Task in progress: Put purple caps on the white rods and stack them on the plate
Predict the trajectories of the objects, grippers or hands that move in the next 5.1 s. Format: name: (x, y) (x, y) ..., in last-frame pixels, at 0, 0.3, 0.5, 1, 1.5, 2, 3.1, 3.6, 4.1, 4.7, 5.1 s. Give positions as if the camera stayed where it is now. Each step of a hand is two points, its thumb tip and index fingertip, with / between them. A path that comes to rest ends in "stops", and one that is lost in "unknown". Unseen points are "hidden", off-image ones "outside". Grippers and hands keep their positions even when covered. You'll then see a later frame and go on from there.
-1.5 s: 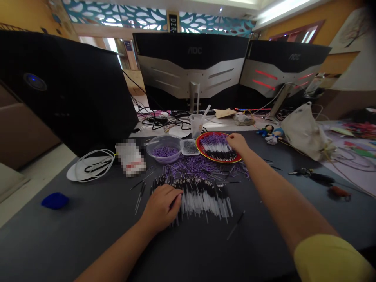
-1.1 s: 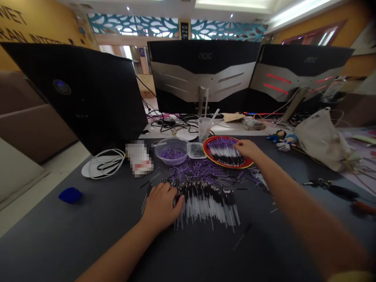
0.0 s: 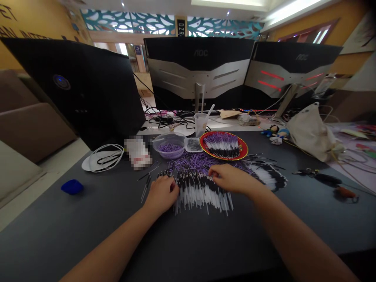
white rod with black tip: hidden (175, 181) (178, 182) (184, 183) (186, 179) (189, 188) (189, 194) (190, 194) (189, 193) (191, 195) (193, 198)
purple cap: hidden hidden hidden hidden hidden (201, 179) (196, 189) (197, 189) (197, 187) (195, 191) (195, 197)
left hand: (175, 185)/(173, 191) (175, 183)/(173, 189) (177, 187)/(175, 193) (181, 188)/(189, 181) (181, 187)/(191, 176) (187, 191)/(191, 186) (188, 196)/(189, 197) (188, 197)/(190, 197) (187, 196)/(189, 197) (186, 197)/(190, 195) (186, 200)/(193, 198)
right hand: (216, 180)/(211, 180) (213, 176)/(210, 178) (211, 172)/(208, 174) (209, 173)/(209, 174) (210, 174)/(211, 174) (200, 183)/(201, 181) (199, 189)/(201, 187) (200, 190)/(201, 188) (199, 187)/(200, 186) (201, 192)/(196, 194) (201, 198)/(201, 202)

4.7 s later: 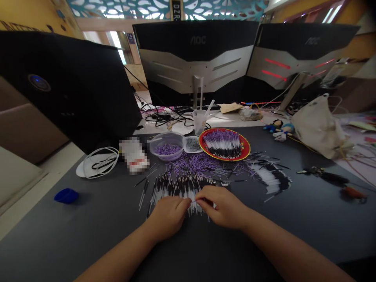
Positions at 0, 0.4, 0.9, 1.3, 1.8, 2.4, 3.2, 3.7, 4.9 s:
white rod with black tip: (190, 203) (192, 206) (190, 197) (190, 198) (188, 193) (192, 195) (192, 190) (192, 184) (229, 145)
purple cap: (194, 201) (195, 206) (198, 198) (195, 204) hidden hidden hidden (179, 184) (228, 139)
left hand: (185, 206)/(190, 203) (185, 209)/(192, 206) (182, 199)/(189, 196) (183, 203)/(192, 196) (184, 203)/(191, 194) (183, 202)/(193, 195) (186, 202)/(191, 188) (177, 186)/(177, 184) (155, 180)/(149, 181)
right hand: (201, 202)/(196, 204) (202, 209)/(201, 213) (205, 186)/(204, 190) (220, 176)/(219, 177) (218, 172)/(214, 171) (210, 174)/(211, 173) (198, 195)/(195, 188) (205, 186)/(206, 186) (228, 141)/(227, 143)

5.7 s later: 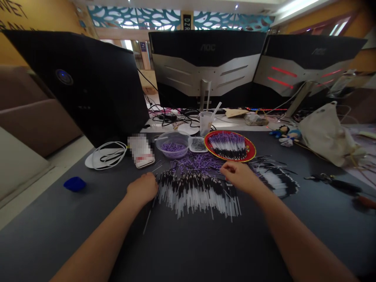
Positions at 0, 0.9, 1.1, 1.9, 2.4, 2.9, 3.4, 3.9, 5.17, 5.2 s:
white rod with black tip: hidden (159, 181) (161, 174) (184, 185) (188, 182) (194, 182) (196, 186) (196, 186) (197, 190) (197, 190)
purple cap: hidden hidden hidden hidden hidden (207, 178) (213, 171) (213, 172) (201, 189) (201, 189)
left hand: (154, 182)/(151, 182) (160, 182)/(156, 185) (164, 176)/(164, 175) (187, 187)/(191, 182) (191, 184)/(196, 180) (196, 185)/(198, 184) (197, 188)/(200, 187) (197, 188)/(199, 188) (199, 191)/(198, 193) (199, 190)/(199, 192)
right hand: (222, 169)/(223, 173) (221, 178)/(220, 180) (221, 178)/(221, 180) (213, 174)/(211, 174) (217, 174)/(211, 172) (210, 177)/(209, 177) (218, 167)/(216, 168) (218, 169)/(216, 170) (203, 186)/(203, 190) (204, 186)/(204, 189)

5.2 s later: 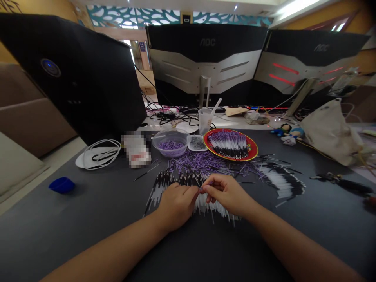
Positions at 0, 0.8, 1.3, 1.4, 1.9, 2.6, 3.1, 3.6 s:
small clear square container: (197, 143) (197, 143) (197, 143) (197, 143) (196, 143) (194, 137) stops
white rod with black tip: (196, 191) (203, 192) (204, 193) stops
purple cap: (200, 190) (212, 188) (213, 190) (212, 190) hidden hidden hidden hidden
left hand: (198, 192)/(198, 194) (200, 195)/(201, 194) (201, 198)/(202, 196) stops
right hand: (204, 187)/(203, 190) (230, 160)/(227, 156) (206, 158)/(210, 150) (204, 159)/(206, 151) (205, 155)/(205, 153) (199, 141)/(204, 143) (187, 145)/(187, 139) (186, 152)/(186, 148)

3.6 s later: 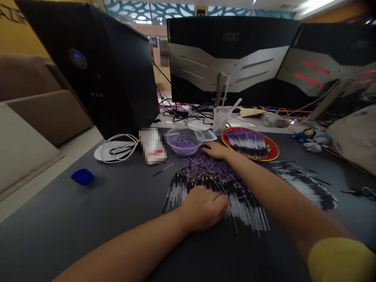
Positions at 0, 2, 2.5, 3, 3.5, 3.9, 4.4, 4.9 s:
white rod with black tip: (227, 199) (176, 158) (184, 182) (211, 172) (214, 181) (215, 183) (217, 184) (228, 195)
left hand: (228, 204)/(221, 205) (178, 162)/(175, 166) (186, 185)/(182, 194) (212, 175)/(210, 177) (213, 187)/(216, 184) (213, 188)/(215, 184) (214, 189)/(217, 185) (223, 206)/(232, 198)
right hand: (202, 151)/(202, 147) (257, 169)/(251, 161) (259, 173)/(255, 172) (251, 174)/(250, 175) (249, 169)/(244, 167) (251, 168)/(246, 168) (247, 173)/(241, 172) (239, 181)/(234, 179)

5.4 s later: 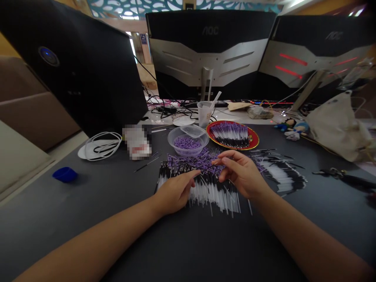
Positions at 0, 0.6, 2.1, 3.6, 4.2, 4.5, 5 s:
white rod with black tip: (197, 176) (201, 177) (197, 176) (247, 121) (236, 131) hidden hidden
left hand: (191, 183)/(199, 172) (192, 187)/(203, 174) (192, 182)/(196, 167) (192, 183)/(199, 176) (193, 184)/(198, 178) (194, 185)/(199, 180) (194, 188)/(198, 184)
right hand: (222, 158)/(220, 157) (204, 182)/(199, 176) (205, 182)/(203, 182) (244, 114)/(243, 115) (232, 125)/(235, 129) (222, 144)/(224, 146) (224, 151)/(221, 149)

